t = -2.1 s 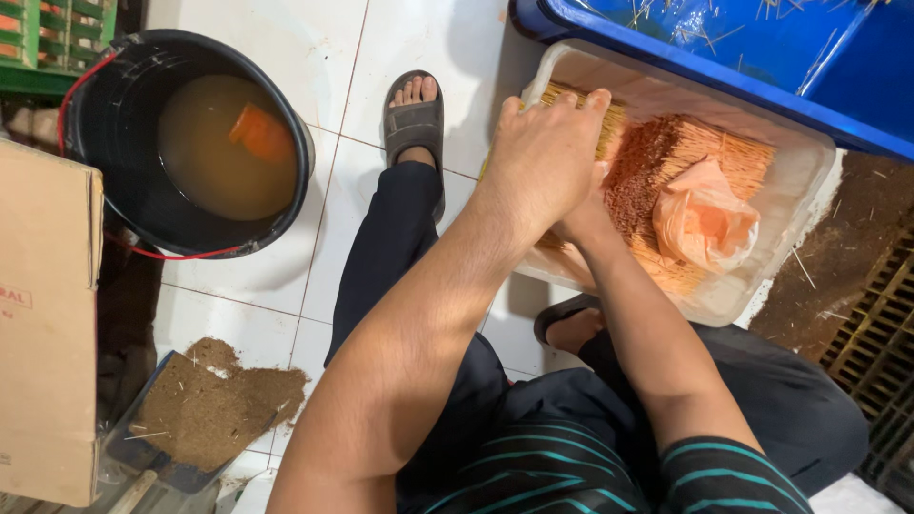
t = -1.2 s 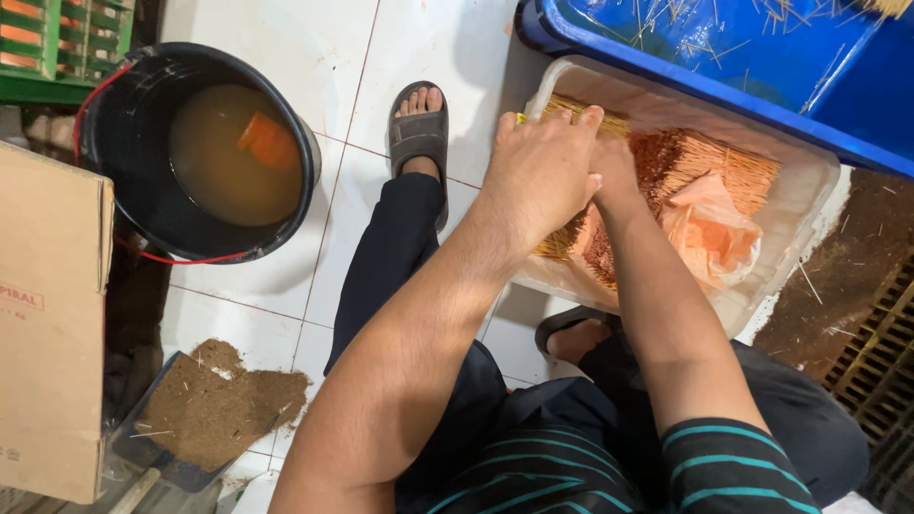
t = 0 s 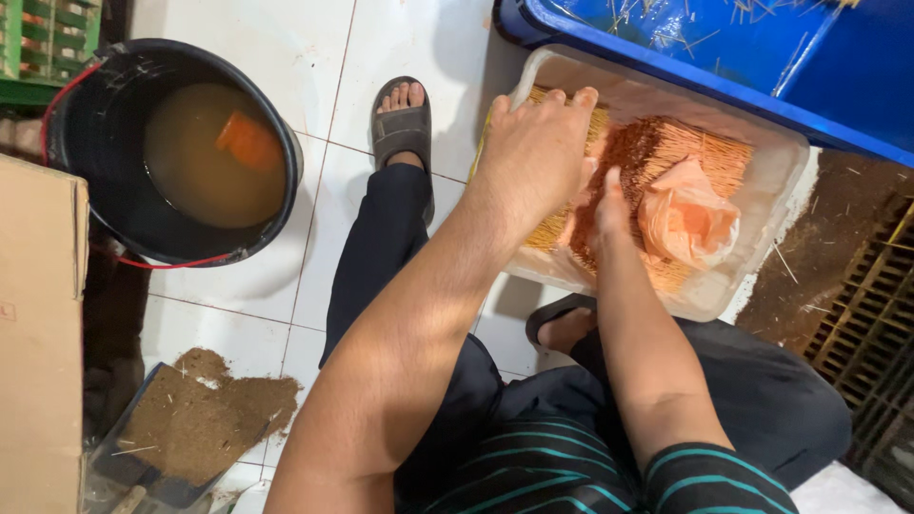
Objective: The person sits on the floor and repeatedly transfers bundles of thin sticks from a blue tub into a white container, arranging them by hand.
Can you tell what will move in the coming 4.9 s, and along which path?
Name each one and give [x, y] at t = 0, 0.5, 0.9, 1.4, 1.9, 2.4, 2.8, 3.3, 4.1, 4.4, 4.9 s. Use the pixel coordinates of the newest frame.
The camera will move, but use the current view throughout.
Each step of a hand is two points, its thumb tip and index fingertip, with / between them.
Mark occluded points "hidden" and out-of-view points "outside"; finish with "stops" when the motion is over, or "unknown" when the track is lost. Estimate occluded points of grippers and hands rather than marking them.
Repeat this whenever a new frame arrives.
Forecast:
bundle of thin yellowish sticks: [550, 167] [550, 177] [554, 193] [553, 191] [555, 179] [550, 148] [553, 155] [547, 161] [540, 172] [541, 179] [545, 181]
left hand: [590, 164]/[585, 89] [605, 163]/[606, 90] [614, 179]/[620, 104] [613, 178]/[620, 104] [612, 162]/[615, 92] [562, 148]/[574, 120] [564, 147]/[575, 119] [568, 152]/[579, 129] [576, 178]/[585, 125] [575, 168]/[583, 130] [570, 176]/[580, 122]
right hand: [610, 164]/[587, 186] [603, 191]/[616, 190] [716, 230]/[728, 219] [677, 218]/[691, 208] [680, 216]/[684, 208] [526, 173]/[536, 148] [528, 177]/[544, 151] [530, 208]/[539, 188] [638, 157]/[640, 133] [686, 220]/[704, 207] [689, 232]/[690, 211]

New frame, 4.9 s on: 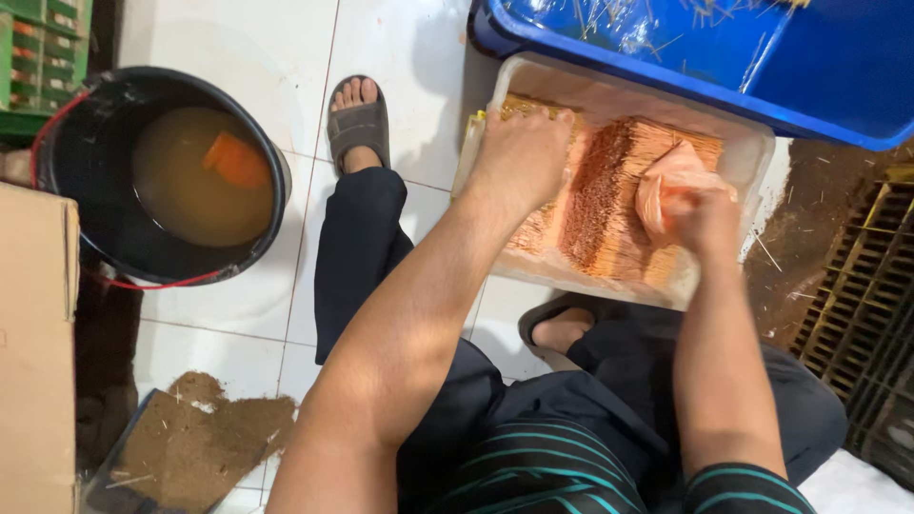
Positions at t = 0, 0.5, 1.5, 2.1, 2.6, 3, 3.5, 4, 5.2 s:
bundle of thin yellowish sticks: [531, 174] [527, 159] [536, 157] [538, 161] [549, 164] [542, 172] [539, 173] [540, 171] [536, 164]
left hand: [555, 168]/[561, 115] [549, 140]/[554, 122] [535, 146]/[541, 110] [536, 158]/[531, 110] [545, 166]/[538, 100] [551, 166]/[544, 100] [545, 170]/[541, 102] [544, 170]/[539, 101] [542, 174]/[541, 113]
right hand: [672, 218]/[672, 197] [592, 129]/[586, 139] [558, 144]/[565, 151] [600, 112]/[598, 102] [624, 102]/[610, 112] [592, 157]/[569, 170] [560, 196]/[548, 214] [563, 221]/[568, 213] [492, 231]/[495, 215]

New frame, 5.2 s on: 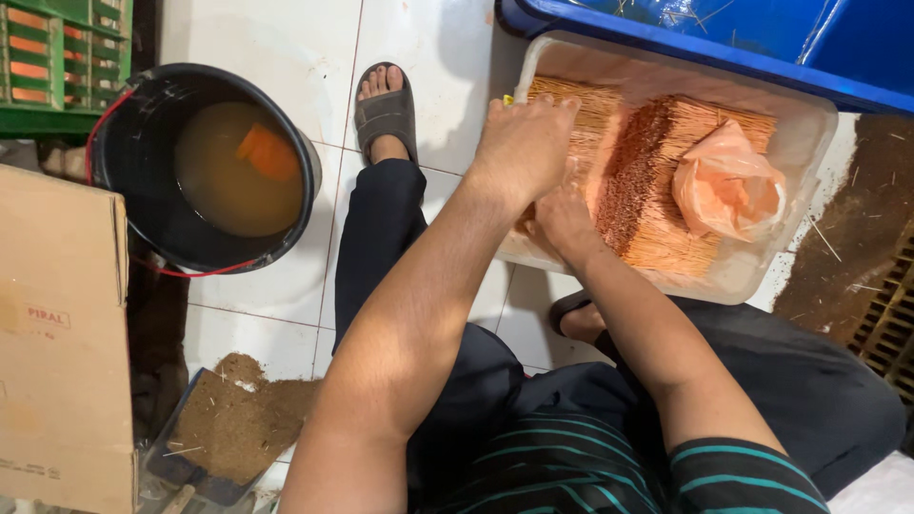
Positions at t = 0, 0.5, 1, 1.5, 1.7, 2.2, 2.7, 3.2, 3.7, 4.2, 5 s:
bundle of thin yellowish sticks: [566, 154] [563, 153] [562, 150] [561, 145] [562, 143] [562, 143] [559, 146] [556, 152] [552, 153] [498, 343] [498, 343]
left hand: [571, 164]/[569, 100] [552, 144]/[560, 121] [554, 152]/[558, 119] [546, 151]/[548, 138] [546, 145]/[553, 127] [544, 149]/[548, 124] [550, 158]/[553, 113] [554, 161]/[560, 110] [562, 156]/[564, 100] [220, 236]/[137, 218] [366, 119]/[290, 53]
right hand: [521, 224]/[524, 208] [518, 221]/[522, 170] [521, 216]/[525, 180] [520, 212]/[515, 161] [517, 210]/[518, 166] [520, 210]/[508, 175] [533, 215]/[550, 179] [538, 237]/[531, 221] [589, 147]/[571, 156] [390, 124]/[399, 83] [491, 53]/[500, 8]

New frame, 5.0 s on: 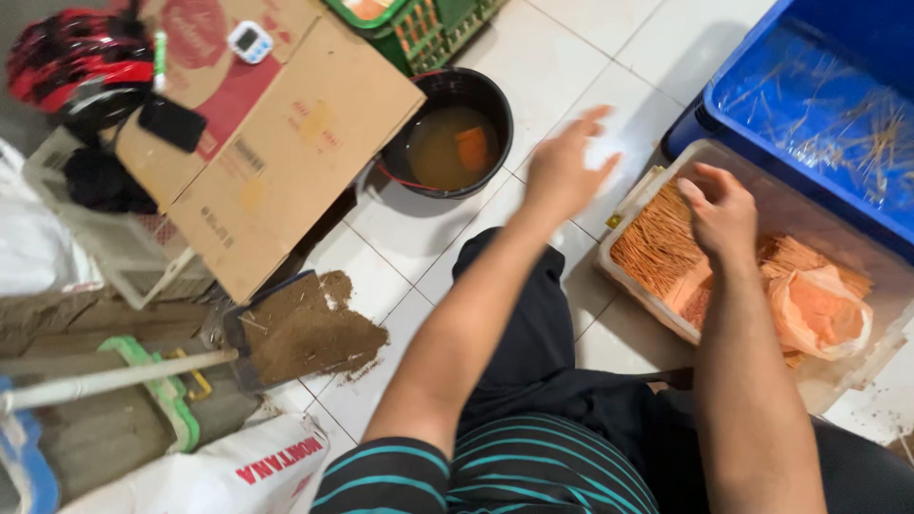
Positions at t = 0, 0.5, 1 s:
left hand: [618, 159]/[608, 110] [578, 151]/[563, 105] [376, 212]/[341, 194]
right hand: [683, 184]/[697, 168] [686, 180]/[693, 173] [515, 124]/[522, 107]

